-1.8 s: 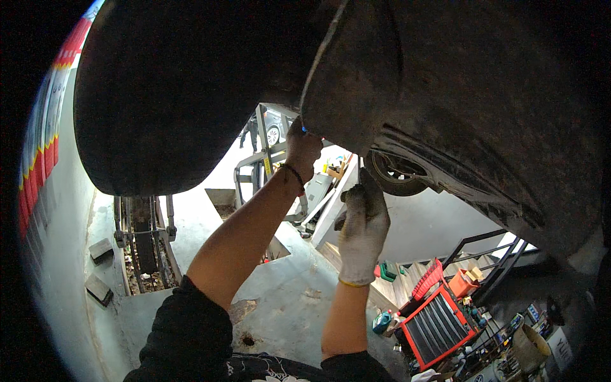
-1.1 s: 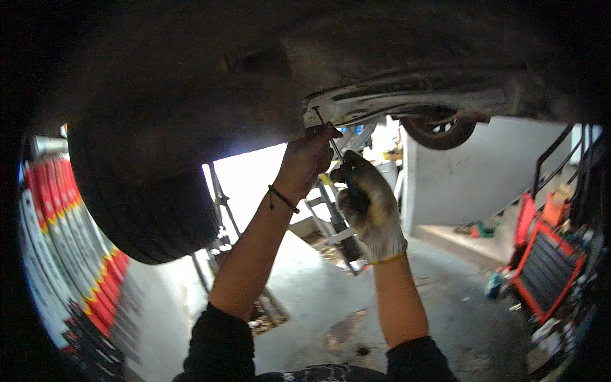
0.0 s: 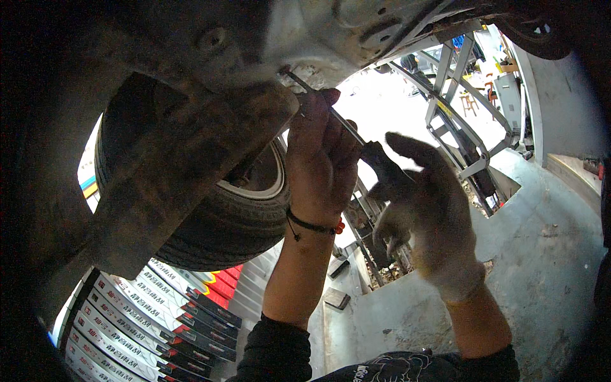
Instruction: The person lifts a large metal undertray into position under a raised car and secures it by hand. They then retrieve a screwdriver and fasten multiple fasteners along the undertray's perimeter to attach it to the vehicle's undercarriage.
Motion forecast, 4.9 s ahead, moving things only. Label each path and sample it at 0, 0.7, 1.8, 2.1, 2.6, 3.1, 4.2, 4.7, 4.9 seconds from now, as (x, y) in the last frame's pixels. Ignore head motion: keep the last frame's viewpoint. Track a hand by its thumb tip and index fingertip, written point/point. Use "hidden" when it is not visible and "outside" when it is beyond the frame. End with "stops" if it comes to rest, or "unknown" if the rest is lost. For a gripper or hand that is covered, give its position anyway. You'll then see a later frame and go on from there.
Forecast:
dark-handled screwdriver: (368, 148) (358, 159) (369, 137) (362, 131) (387, 97) (400, 101) (426, 222) (417, 199) (400, 146)
small dark screw: hidden hidden hidden hidden hidden hidden (376, 187) (382, 151) hidden
left hand: (313, 97)/(336, 91) (305, 110)/(327, 112) (405, 301)/(413, 300) (415, 297)/(420, 298) (418, 276)/(421, 276) (416, 242)/(424, 241) (371, 186)/(381, 190) (372, 151)/(386, 148) (359, 97)/(372, 94)
right hand: (380, 192)/(388, 145) (373, 182)/(373, 139) (397, 130)/(350, 141) (379, 126)/(351, 124) (403, 111)/(381, 103) (426, 96)/(382, 111) (421, 225)/(422, 220) (423, 203)/(414, 198) (405, 155)/(401, 148)

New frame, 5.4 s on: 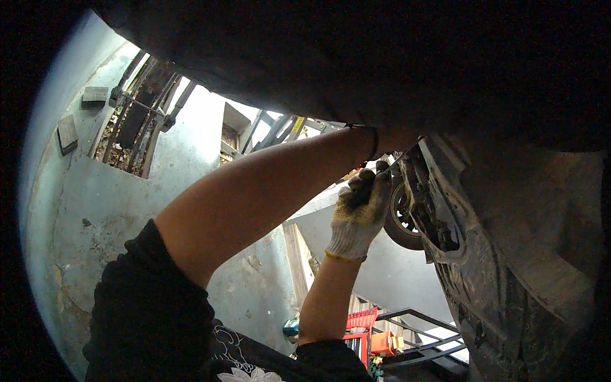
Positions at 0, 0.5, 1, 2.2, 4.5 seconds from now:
dark-handled screwdriver: (381, 174) (386, 172) (386, 170) (386, 168) (399, 160)
left hand: (411, 142)/(423, 138) (415, 143)/(424, 134) (416, 142)/(421, 129) (407, 137)/(395, 138) (396, 123)/(397, 107)
right hand: (386, 176)/(380, 167) (387, 176)/(382, 168) (386, 175)/(384, 167) (381, 184)/(368, 159) (393, 165)/(397, 159)

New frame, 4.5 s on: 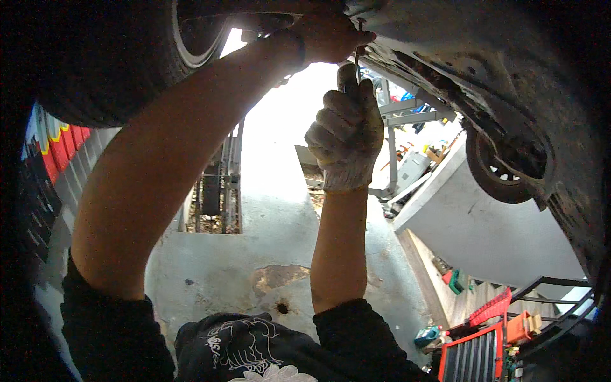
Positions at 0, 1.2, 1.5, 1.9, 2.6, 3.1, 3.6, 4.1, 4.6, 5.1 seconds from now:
dark-handled screwdriver: (355, 69) (329, 75) (331, 63) (330, 70) (382, 290) (388, 347) (434, 362) (463, 326) (473, 314) (474, 276)
small dark screw: hidden hidden hidden hidden hidden hidden hidden hidden (465, 303) (459, 262)
left hand: (364, 50)/(359, 39) (305, 28)/(312, 21) (305, 55)/(300, 46) (309, 196)/(309, 182) (347, 270)/(347, 276) (377, 317)/(374, 319) (429, 332)/(427, 334) (453, 306)/(451, 309) (467, 299)/(464, 303) (461, 257)/(458, 260)
right hand: (362, 81)/(343, 68) (337, 81)/(328, 69) (327, 77)/(330, 62) (329, 79)/(335, 66) (335, 298)/(332, 287) (389, 354)/(383, 345) (436, 361)/(430, 358) (467, 332)/(460, 329) (479, 317)/(468, 317) (478, 280)/(471, 277)

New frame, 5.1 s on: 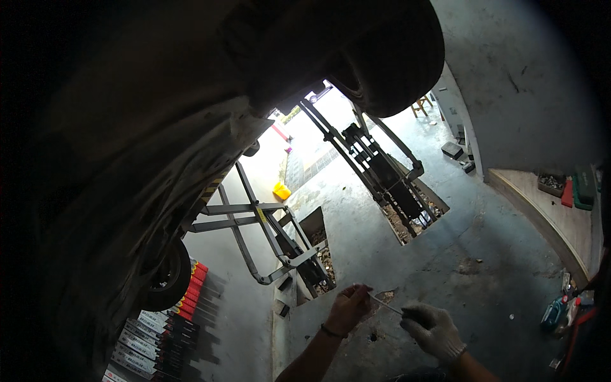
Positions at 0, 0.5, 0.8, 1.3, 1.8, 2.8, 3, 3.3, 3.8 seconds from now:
dark-handled screwdriver: (403, 313) (333, 231) (298, 191) (283, 188) (276, 181) (272, 192) (283, 184) (271, 196) (258, 207)
small dark screw: (368, 293) (267, 191) (221, 147) (210, 148) (201, 125) (204, 146) (214, 143) (212, 149) (196, 155)
left hand: (364, 287)/(370, 290) (250, 190)/(274, 181) (196, 147)/(225, 124) (186, 145)/(212, 126) (205, 152)/(229, 148) (178, 155)/(204, 130) (182, 149)/(210, 127) (185, 148)/(214, 130) (176, 159)/(202, 141)
right hand: (406, 323)/(408, 313) (344, 255)/(342, 225) (318, 212)/(303, 178) (299, 206)/(286, 178) (299, 180)/(269, 191) (295, 219)/(285, 183) (311, 210)/(298, 170) (299, 229)/(286, 183) (276, 243)/(268, 195)

